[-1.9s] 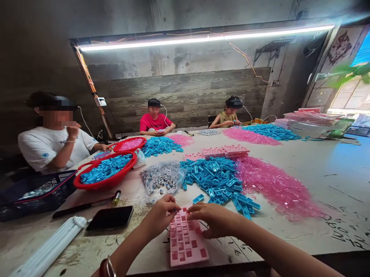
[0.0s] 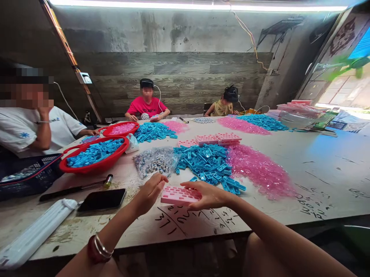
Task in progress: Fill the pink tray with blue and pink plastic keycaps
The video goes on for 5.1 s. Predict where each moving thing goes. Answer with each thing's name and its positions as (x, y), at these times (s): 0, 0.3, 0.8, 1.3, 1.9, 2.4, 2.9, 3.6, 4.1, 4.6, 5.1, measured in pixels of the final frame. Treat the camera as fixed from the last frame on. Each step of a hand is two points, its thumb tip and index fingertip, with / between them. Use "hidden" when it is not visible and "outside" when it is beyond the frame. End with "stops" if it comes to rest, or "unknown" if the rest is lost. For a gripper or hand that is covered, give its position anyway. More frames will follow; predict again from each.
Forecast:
pink keyboard tray: (180, 196) (182, 197) (183, 202) (181, 203) (182, 205) (181, 208) (182, 209) (178, 213) stops
left hand: (163, 182)/(169, 185) (175, 209)/(179, 195) (177, 204)/(180, 201) (174, 204)/(179, 200) (177, 206)/(180, 203) (180, 212)/(180, 211) (181, 218)/(179, 217) (164, 191)/(172, 187) (167, 196)/(172, 190) (170, 198)/(177, 198) (171, 198)/(176, 198)
right hand: (188, 211)/(180, 185) (190, 210)/(181, 188) (194, 211)/(185, 196) (190, 208)/(198, 203) (192, 210)/(200, 208) (184, 214)/(196, 214) (189, 219)/(194, 221) (182, 212)/(187, 214) (185, 205)/(181, 199) (187, 198)/(181, 199) (188, 197)/(181, 201)

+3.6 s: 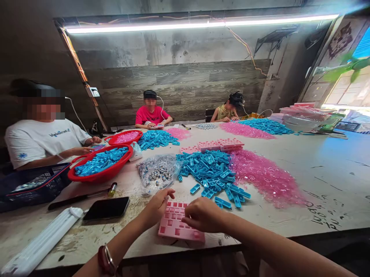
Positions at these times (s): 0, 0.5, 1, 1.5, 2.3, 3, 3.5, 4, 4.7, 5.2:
left hand: (167, 198)/(175, 195) (169, 204)/(175, 198) (173, 206)/(180, 206) stops
right hand: (185, 220)/(190, 223) (188, 214)/(184, 207) (190, 206)/(184, 207) (191, 205)/(184, 209) (242, 178)/(244, 167) (236, 176)/(239, 170) (238, 172)/(239, 172) (237, 169)/(238, 173) (190, 194)/(188, 192) (246, 172)/(277, 168)

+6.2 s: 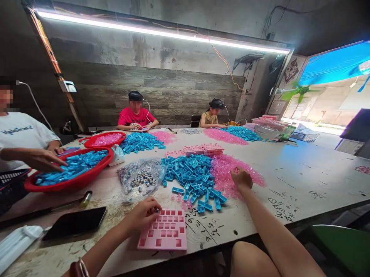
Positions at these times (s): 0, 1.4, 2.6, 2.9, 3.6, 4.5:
left hand: (157, 215)/(162, 214) (156, 215)/(162, 214) (156, 215)/(162, 214) (156, 215)/(162, 214) (158, 215)/(162, 213) (156, 221)/(157, 220)
right hand: (233, 170)/(235, 169) (219, 180)/(235, 171) (227, 169)/(228, 167) (196, 165)/(195, 167) (170, 190)/(166, 179) (166, 221)/(157, 219)

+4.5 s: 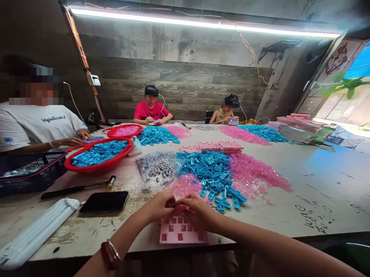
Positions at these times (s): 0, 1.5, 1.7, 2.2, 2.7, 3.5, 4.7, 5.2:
right hand: (183, 212)/(174, 209) (179, 211)/(175, 210) (179, 211)/(175, 212) (175, 210)/(174, 213) (171, 211)/(174, 215) (172, 213)/(173, 210) (176, 207)/(175, 205) (198, 181)/(196, 178)

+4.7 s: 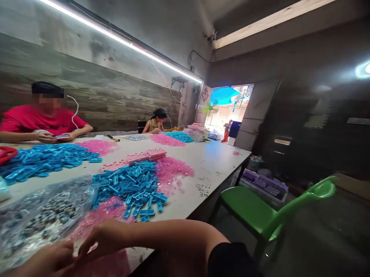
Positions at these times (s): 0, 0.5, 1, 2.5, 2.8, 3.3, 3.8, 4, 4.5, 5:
right hand: (82, 262)/(81, 259) (116, 205)/(115, 202) (173, 188)/(166, 183) (165, 183)/(165, 185) (143, 193)/(145, 194) (114, 250)/(101, 249) (111, 247)/(94, 260) (109, 249)/(92, 257) (110, 245)/(98, 250) (111, 243)/(99, 248)

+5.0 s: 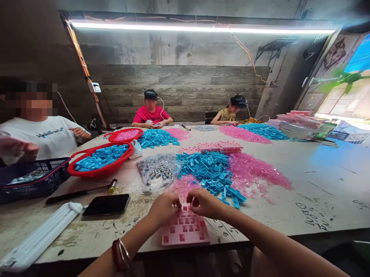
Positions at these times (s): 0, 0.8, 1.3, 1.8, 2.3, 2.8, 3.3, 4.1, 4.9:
right hand: (195, 208)/(188, 206) (195, 208)/(188, 207) (193, 205)/(185, 203) (191, 208)/(184, 205) (188, 208)/(180, 206) (184, 210)/(181, 206) (180, 214)/(177, 212) (178, 214)/(176, 217) (177, 214)/(175, 220)

